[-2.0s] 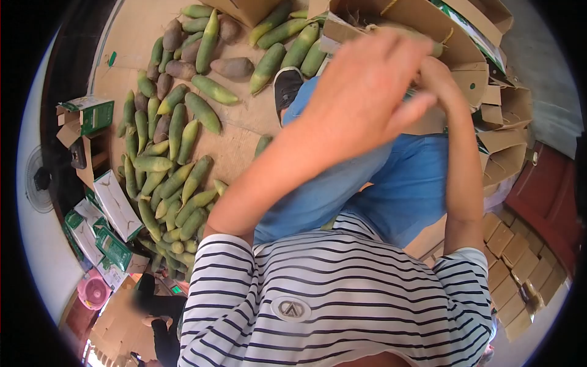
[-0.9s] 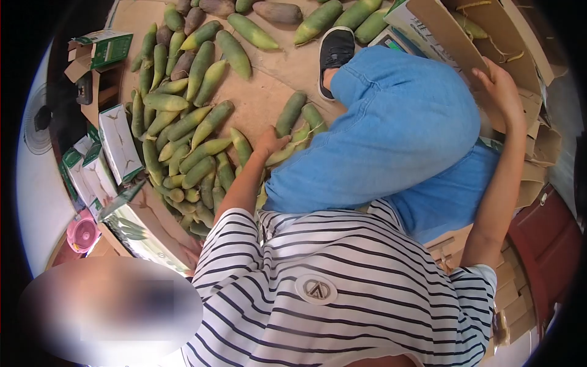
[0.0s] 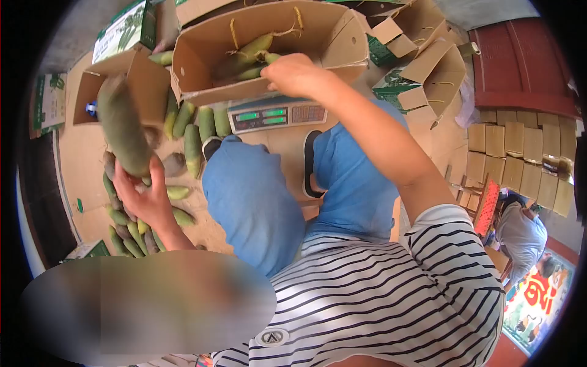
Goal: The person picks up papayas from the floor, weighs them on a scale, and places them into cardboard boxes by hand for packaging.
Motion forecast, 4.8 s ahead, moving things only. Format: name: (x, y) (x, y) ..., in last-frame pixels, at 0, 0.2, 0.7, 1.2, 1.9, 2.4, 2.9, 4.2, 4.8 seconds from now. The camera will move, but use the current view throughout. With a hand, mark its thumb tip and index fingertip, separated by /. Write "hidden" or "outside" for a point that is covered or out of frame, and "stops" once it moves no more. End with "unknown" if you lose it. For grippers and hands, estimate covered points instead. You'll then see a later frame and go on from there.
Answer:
open cardboard box with yellow rope handles: (268, 53) (277, 46) (273, 49) (265, 50) (262, 50) (265, 49) (251, 76) (258, 68) (249, 74)
dark green papaya: (124, 124) (234, 40) (239, 77) stops
yellow-green papaya: hidden hidden hidden hidden (197, 213) (227, 53) (237, 71) hidden hidden
long green papaya: hidden hidden hidden hidden hidden hidden (242, 247) (240, 67) (257, 57)
left hand: (151, 159)/(126, 156) (193, 82)/(176, 49) (230, 224)/(227, 221) (266, 228)/(262, 227) (204, 212)/(186, 208) (184, 111)/(176, 104) (239, 256)/(231, 256) (161, 150)/(156, 145) (252, 215)/(235, 216)
right hand: (272, 90)/(275, 81) (275, 90)/(275, 83) (275, 94)/(277, 89) (277, 92)/(274, 89) (275, 90)/(275, 86) (276, 89)/(275, 86) (268, 89)/(266, 77) (269, 89)/(268, 75) (266, 93)/(263, 80)

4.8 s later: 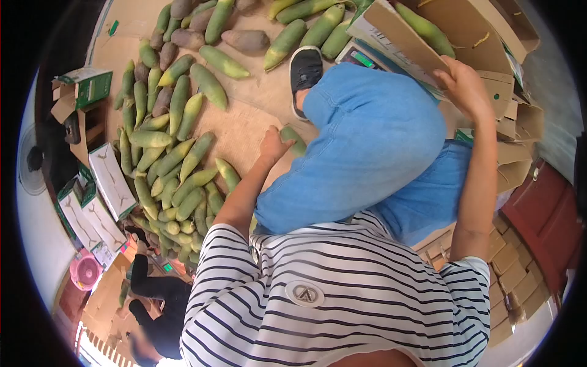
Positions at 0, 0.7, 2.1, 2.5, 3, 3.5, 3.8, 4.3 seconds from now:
open cardboard box with yellow rope handles: (436, 44) (463, 43) (470, 75) (485, 71) (481, 71) (465, 58) (456, 54) (456, 43)
empty green and brown cardboard box: (512, 163) (512, 163) (512, 163) (512, 163) (506, 176) (508, 173) (503, 171) (503, 171)
plump green papaya: (293, 139) (267, 98) (442, 59) stops
left hand: (295, 144)/(276, 133) (266, 111)/(245, 92) (451, 66)/(458, 47) (451, 72)/(461, 55) (443, 80)/(456, 67) (425, 66)/(438, 57) (428, 62)/(436, 56) (435, 71)/(438, 64)
right hand: (437, 72)/(439, 59) (440, 76)/(445, 73) (510, 96)/(506, 93) (536, 150)/(537, 140) (496, 160)/(495, 165) (508, 161)/(510, 164) (506, 69)/(515, 64) (492, 36)/(491, 31)

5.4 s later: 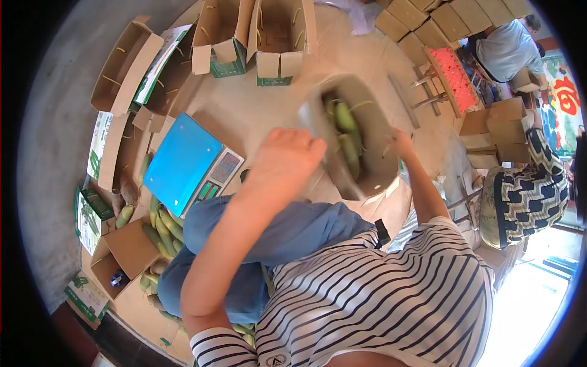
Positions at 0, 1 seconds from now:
open cardboard box with yellow rope handles: (353, 138) (368, 129)
left hand: (304, 159)/(306, 152) (178, 202)/(169, 198)
right hand: (385, 136)/(390, 129) (286, 64)/(284, 56)

